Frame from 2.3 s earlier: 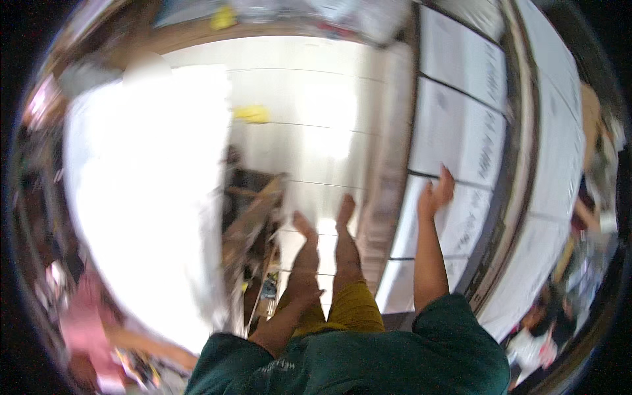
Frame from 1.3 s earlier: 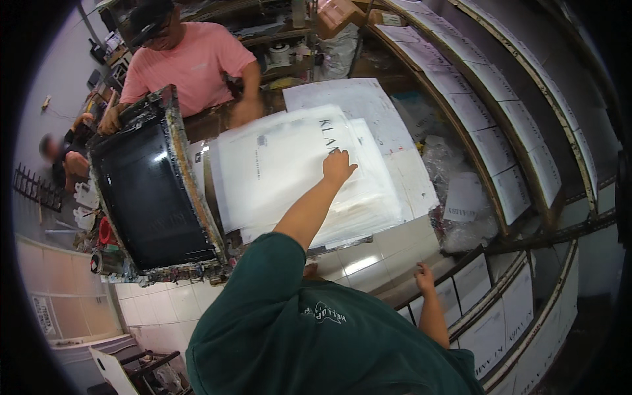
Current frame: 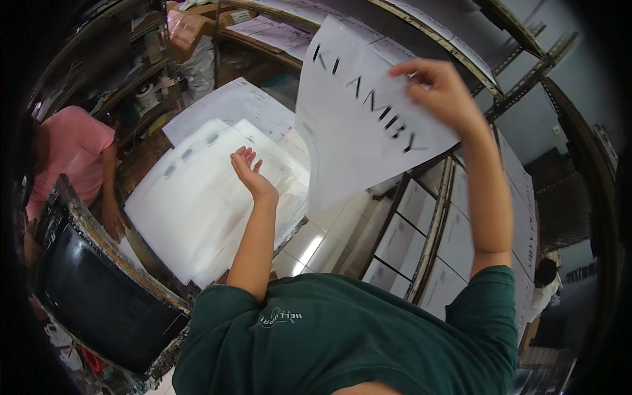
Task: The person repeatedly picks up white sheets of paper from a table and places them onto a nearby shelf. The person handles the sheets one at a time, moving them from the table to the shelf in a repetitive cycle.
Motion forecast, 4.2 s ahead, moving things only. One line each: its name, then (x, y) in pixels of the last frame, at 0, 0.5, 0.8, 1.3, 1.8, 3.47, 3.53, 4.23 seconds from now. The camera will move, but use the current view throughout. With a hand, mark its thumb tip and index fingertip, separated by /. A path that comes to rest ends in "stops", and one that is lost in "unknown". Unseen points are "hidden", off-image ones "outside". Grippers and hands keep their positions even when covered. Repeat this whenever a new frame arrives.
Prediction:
white KLAMBY printed sheet: (360, 123) (433, 126) (442, 141) (410, 230) (376, 250) (385, 311) (386, 311) (387, 299)
left hand: (244, 156)/(250, 150) (298, 153)/(365, 139) (296, 159)/(373, 149) (316, 243)/(317, 253) (277, 308)/(266, 302) (259, 337)/(251, 322) (262, 334)/(255, 320) (327, 324)/(330, 313)
right hand: (414, 93)/(394, 79) (554, 93)/(540, 72) (555, 115)/(544, 95) (502, 201)/(495, 185) (406, 271)/(406, 252) (418, 326)/(420, 321) (419, 326)/(422, 321) (319, 334)/(319, 327)

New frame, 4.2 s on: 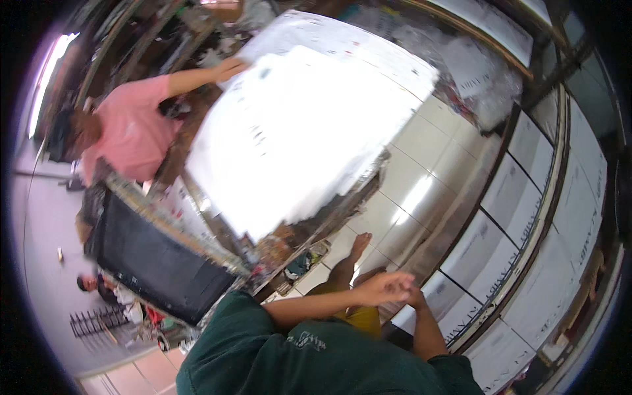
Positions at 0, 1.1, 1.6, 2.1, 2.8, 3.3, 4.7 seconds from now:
white KLAMBY printed sheet: hidden (261, 121) (348, 147) (387, 351) (429, 304) (438, 306) hidden
left hand: (402, 293)/(410, 276) (355, 84)/(349, 82) (438, 262)/(446, 247) (329, 313)/(333, 300) (319, 314)/(320, 292) (313, 312)/(316, 291) (453, 162)/(448, 145)
right hand: (401, 292)/(403, 284) (431, 228)/(435, 218) (462, 197)/(476, 181) (444, 311)/(450, 304) (453, 343)/(453, 345) (464, 340)/(467, 346) (480, 211)/(479, 215)

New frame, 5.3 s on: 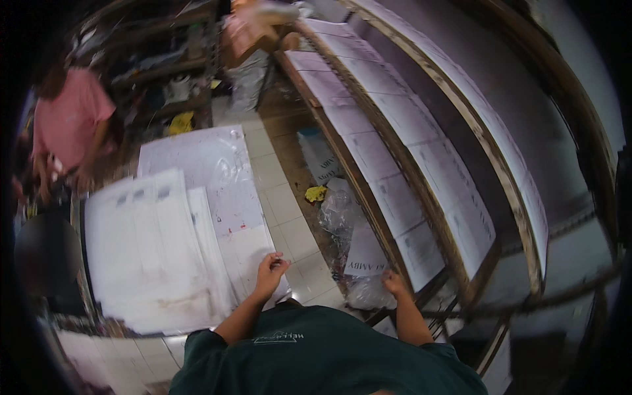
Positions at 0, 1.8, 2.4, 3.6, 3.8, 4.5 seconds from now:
white KLAMBY printed sheet: hidden (128, 212) (195, 104) outside (351, 5) (353, 18)
left hand: (290, 266)/(284, 258) (158, 204)/(161, 202) (216, 83)/(221, 83) (237, 91)/(238, 97) (240, 91)/(240, 98) (245, 75)/(244, 82)
right hand: (384, 279)/(386, 274) (266, 114)/(263, 115) (209, 81)/(211, 81) outside outside (388, 13)/(385, 12)

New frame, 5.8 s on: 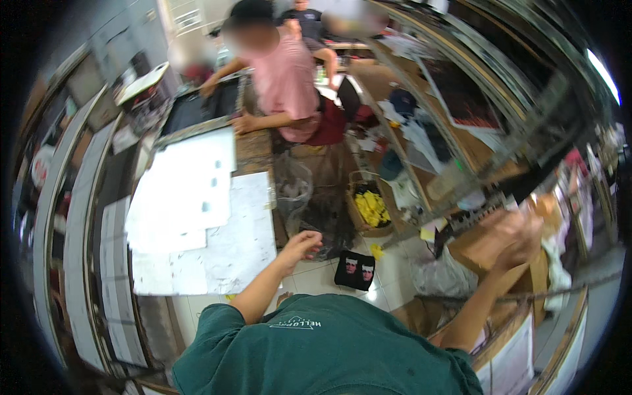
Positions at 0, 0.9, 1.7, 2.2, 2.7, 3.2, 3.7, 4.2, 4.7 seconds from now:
white KLAMBY printed sheet: hidden (187, 114) (187, 114) (207, 185) (309, 201) (524, 325) hidden hidden hidden
left hand: (318, 236)/(321, 236) (242, 241)/(239, 238) (194, 180)/(205, 183) (231, 208)/(236, 208) (289, 274)/(301, 283) (325, 278)/(319, 279) (333, 292)/(325, 288) (342, 297)/(335, 292) (341, 292)/(335, 288)
right hand: (526, 241)/(532, 236) (339, 263)/(340, 255) (376, 285)/(380, 279) (281, 251)/(283, 247) (343, 196)/(342, 192) unknown

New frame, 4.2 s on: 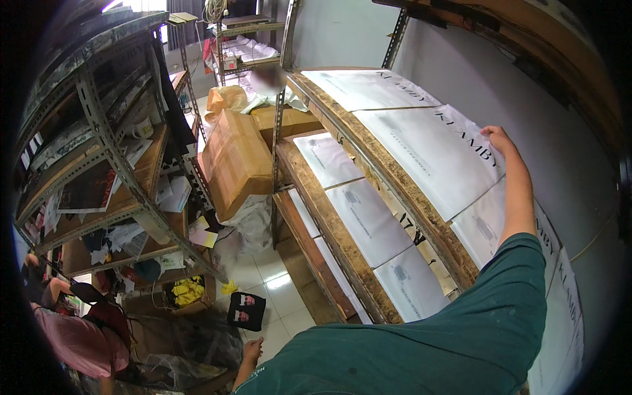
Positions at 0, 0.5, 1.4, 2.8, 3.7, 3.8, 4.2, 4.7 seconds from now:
left hand: (262, 339)/(260, 344) (258, 340)/(256, 344) (263, 340)/(255, 336) outside outside outside outside outside
right hand: (490, 137)/(481, 133) (490, 137)/(483, 134) (278, 96)/(275, 98) (278, 334)/(273, 332) (275, 349)/(269, 344) (271, 348)/(265, 343) (283, 353)/(277, 347) outside

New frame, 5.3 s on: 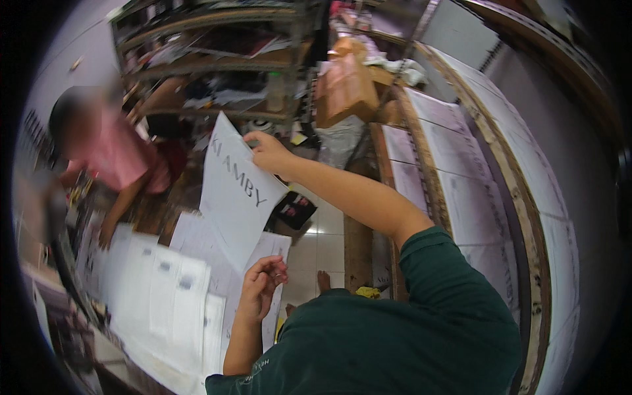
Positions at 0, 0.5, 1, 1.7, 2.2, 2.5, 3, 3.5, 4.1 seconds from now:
white KLAMBY printed sheet: (237, 193) (397, 120) (521, 176) (521, 191) (518, 194) (520, 182) (520, 182) (520, 182) hidden
left hand: (263, 277)/(280, 260) (275, 288)/(316, 259) (358, 202)/(377, 196) (394, 187)/(407, 188) (395, 187)/(407, 187) (378, 195)/(393, 190) (289, 247)/(300, 231) (221, 283)/(229, 279) (212, 282)/(213, 276)
right hand: (257, 159)/(244, 151) (457, 71)/(433, 58) (572, 185)/(566, 173) (567, 200)/(562, 189) (567, 201)/(562, 191) (562, 158)/(559, 153) (396, 77)/(368, 68) (290, 250)/(284, 242) (338, 279)/(336, 279)

